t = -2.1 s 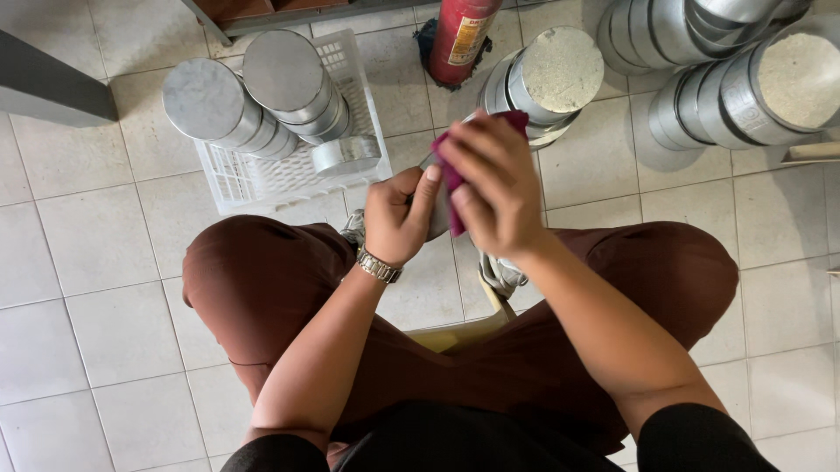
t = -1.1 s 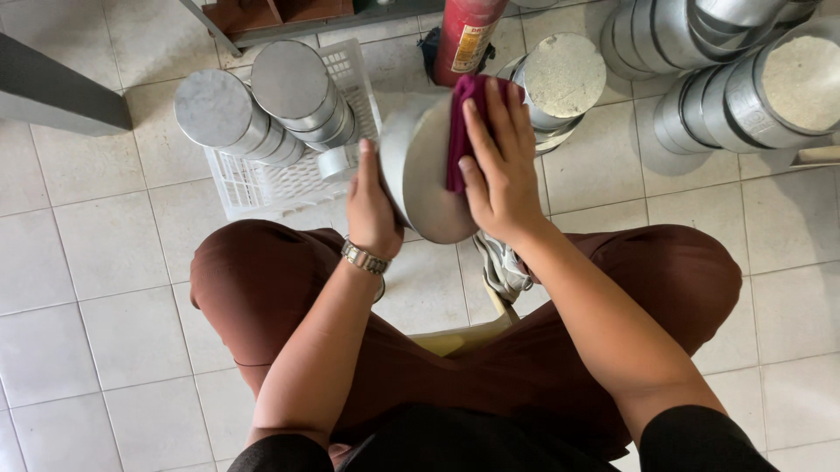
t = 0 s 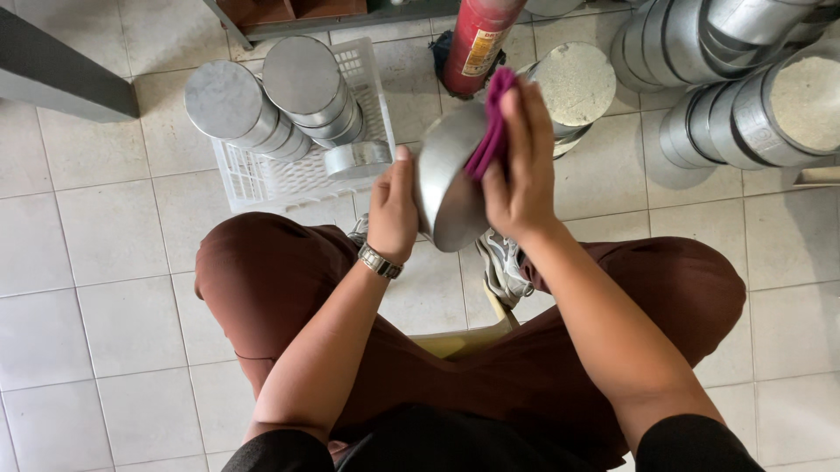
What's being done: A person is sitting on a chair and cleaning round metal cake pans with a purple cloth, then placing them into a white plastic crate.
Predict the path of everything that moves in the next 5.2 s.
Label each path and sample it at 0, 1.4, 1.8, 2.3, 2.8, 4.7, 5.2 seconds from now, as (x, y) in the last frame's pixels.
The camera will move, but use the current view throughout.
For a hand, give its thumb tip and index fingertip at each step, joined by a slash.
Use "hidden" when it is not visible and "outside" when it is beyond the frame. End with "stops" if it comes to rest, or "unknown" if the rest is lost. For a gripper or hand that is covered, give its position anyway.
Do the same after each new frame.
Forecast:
round metal cake pan: (457, 177) (462, 138) (509, 236) (537, 224) (533, 93) (458, 110) (477, 187)
purple cloth: (496, 125) (528, 191) (557, 316) (583, 325) (574, 208) hidden hidden
left hand: (394, 167)/(420, 193) (365, 154)/(361, 144) (455, 471)/(455, 446) (462, 418)/(457, 395) (403, 222)/(396, 187) (369, 84)/(411, 97) (492, 189)/(471, 181)
right hand: (489, 170)/(502, 107) (541, 121)/(506, 126) (581, 223)/(533, 231) (600, 220)/(542, 234) (602, 62)/(548, 88) unknown

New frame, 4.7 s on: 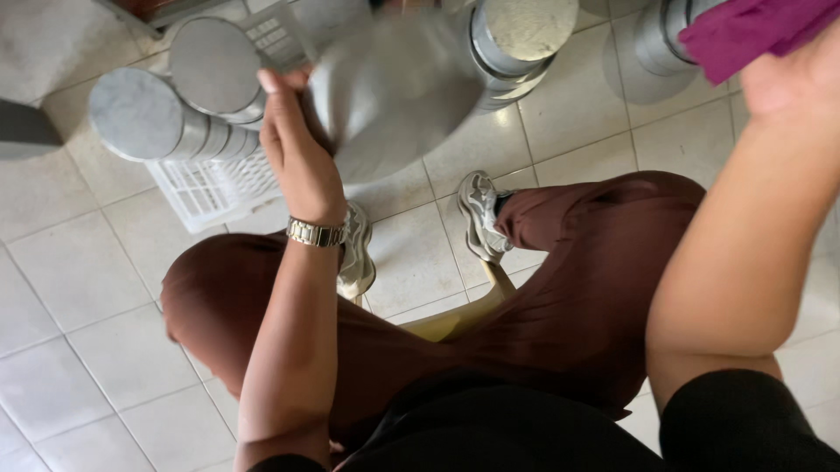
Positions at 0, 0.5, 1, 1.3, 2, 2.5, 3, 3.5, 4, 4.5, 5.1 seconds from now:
round metal cake pan: (394, 94) (443, 160) (403, 89) (320, 82) (362, 57) (416, 124) (396, 122) (405, 108) (387, 81) (436, 109) (416, 102)
purple cloth: hidden hidden (613, 9) (447, 31) (372, 124) (443, 74) (436, 87) (475, 72) (449, 150) (541, 59) (462, 131)
left hand: (274, 89)/(336, 87) (460, 161)/(437, 152) (376, 94)/(367, 103) (266, 91)/(288, 107) (284, 79)/(317, 79) (380, 124)/(392, 153) (350, 126)/(358, 172) (356, 114)/(365, 165) (280, 108)/(319, 103) (330, 112)/(359, 117) (328, 118)/(330, 159)

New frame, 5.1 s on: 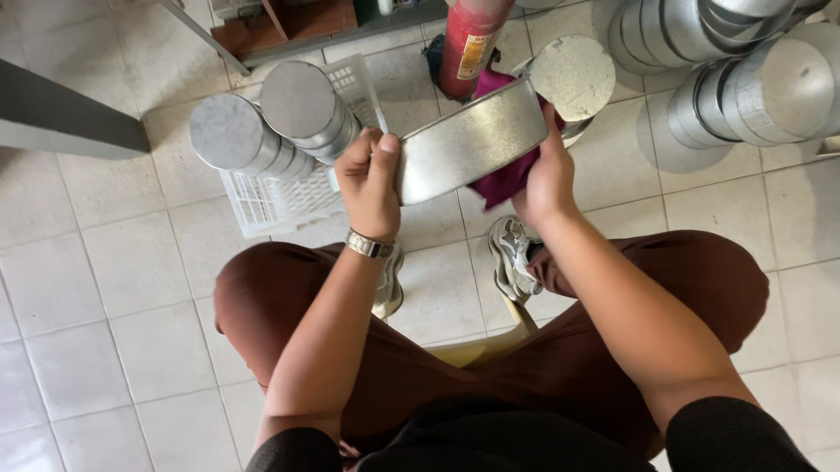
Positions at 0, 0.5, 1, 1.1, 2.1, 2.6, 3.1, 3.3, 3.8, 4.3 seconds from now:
round metal cake pan: (470, 142) (459, 136) (485, 122) (489, 135) (492, 139) (498, 160) (498, 156) (476, 140) (456, 136) (443, 127)
purple cloth: (505, 170) (528, 133) (597, 125) (567, 145) (471, 142) (495, 121) (503, 123) (461, 169) (477, 159) (452, 184)
left hand: (397, 146)/(391, 181) (378, 142)/(374, 184) (371, 122)/(411, 129) (376, 117)/(413, 126) (447, 157)/(431, 109) (440, 155)/(438, 110) (448, 155)/(445, 105) (421, 146)/(420, 98) (414, 143)/(406, 91) (434, 147)/(421, 97)
right hand: (551, 118)/(519, 118) (547, 127)/(521, 97) (606, 124)/(570, 135) (553, 161)/(543, 162) (465, 176)/(448, 160) (472, 164)/(466, 138) (464, 168)/(459, 124) (467, 188)/(455, 172) (475, 196)/(471, 194) (438, 201)/(442, 218)

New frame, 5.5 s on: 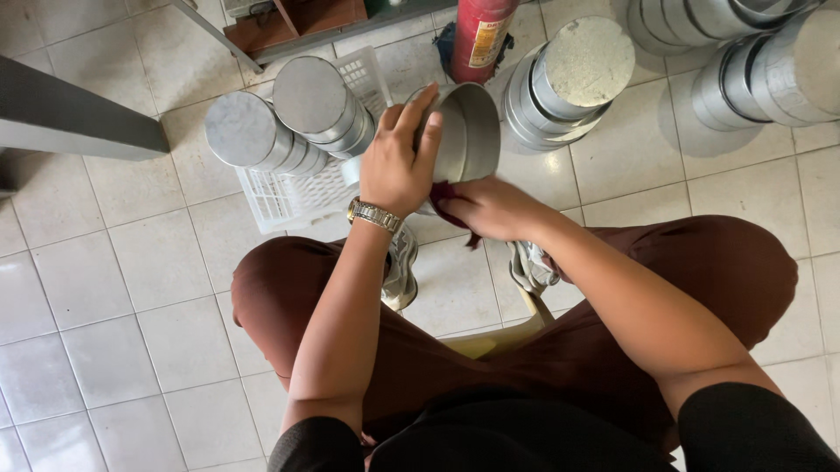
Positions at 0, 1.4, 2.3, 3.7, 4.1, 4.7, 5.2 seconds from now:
round metal cake pan: (457, 136) (511, 157) (509, 138) (502, 136) (500, 134) (503, 129) (488, 127)
purple cloth: (451, 207) (494, 117) (470, 155) (493, 143) (493, 145) (473, 146) (478, 201)
left hand: (438, 125)/(436, 92) (456, 129)/(471, 97) (439, 122)/(455, 87) (436, 122)/(453, 80) (439, 121)/(451, 82) (435, 117)/(446, 80) (457, 136)/(455, 91)
right hand: (444, 202)/(460, 222) (492, 143)/(491, 117) (489, 169)/(476, 164) (518, 156)/(502, 150) (514, 167)/(504, 151) (476, 185)/(458, 171) (460, 190)/(443, 187)

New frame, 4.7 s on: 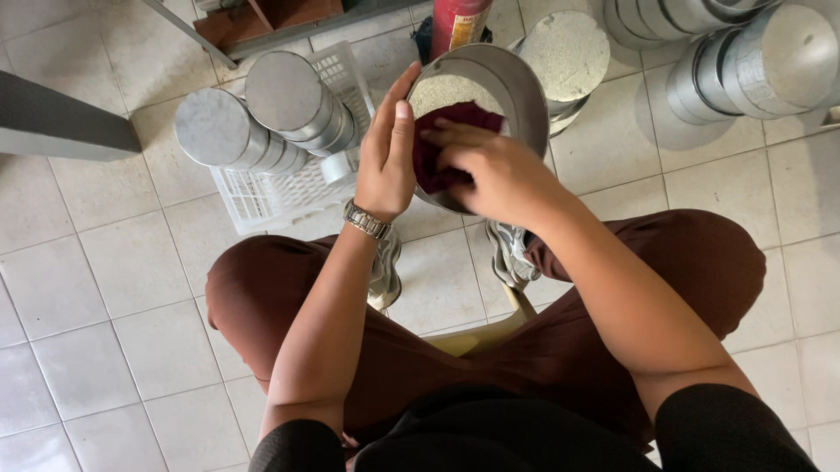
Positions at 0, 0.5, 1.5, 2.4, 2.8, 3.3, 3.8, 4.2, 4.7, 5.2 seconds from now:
round metal cake pan: (478, 125) (463, 122) (435, 89) (429, 79) (453, 102) (487, 244) (479, 220) (475, 209) (484, 209) (489, 227)
purple cloth: (450, 142) (457, 198) (478, 85) (565, 61) (611, 37) (535, 62) (498, 87) (505, 79) (505, 81) (514, 79)
left hand: (408, 113)/(419, 76) (431, 132)/(428, 87) (390, 123)/(415, 120) (366, 119)/(395, 116) (384, 122)/(383, 78) (457, 239)/(514, 187) (460, 230)/(504, 145) (448, 220)/(482, 125) (457, 223)/(496, 145) (505, 245)/(529, 174)
right hand: (454, 182)/(436, 168) (438, 187)/(421, 184) (461, 144)/(469, 104) (624, 31)/(601, 10) (703, 4)/outside (636, 34)/(540, 20) (586, 44)/(485, 53) (516, 130)/(505, 94) (541, 59)/(500, 57) (552, 52)/(519, 48)

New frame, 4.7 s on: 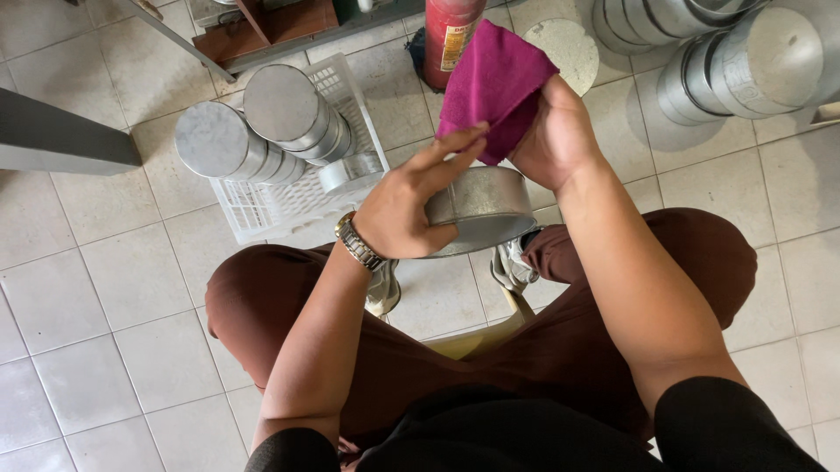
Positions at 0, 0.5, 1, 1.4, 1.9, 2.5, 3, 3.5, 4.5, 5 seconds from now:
round metal cake pan: (475, 212) (481, 231) (463, 202) (471, 216) (435, 152) (450, 144) (468, 88) (409, 114) (451, 129) (458, 144)
purple cloth: (492, 89) (502, 87) (495, 87) (522, 79) (453, 125) (488, 117) (481, 163) (459, 110) (461, 127) (469, 128)
left hand: (450, 228)/(485, 151) (497, 248)/(519, 178) (433, 207)/(458, 125) (435, 200)/(456, 128) (445, 172)/(400, 94) (413, 193)/(396, 121) (405, 142)/(357, 73) (365, 112)/(396, 105) (373, 125)/(422, 115) (386, 128)/(429, 124)
right hand: (526, 68)/(487, 67) (537, 61)/(505, 57) (559, 78)/(515, 68) (548, 69)/(525, 53) (451, 164)/(435, 133) (509, 89)/(466, 84) (539, 100)/(514, 88) (458, 135)/(445, 98) (454, 169)/(445, 137) (470, 143)/(463, 86)

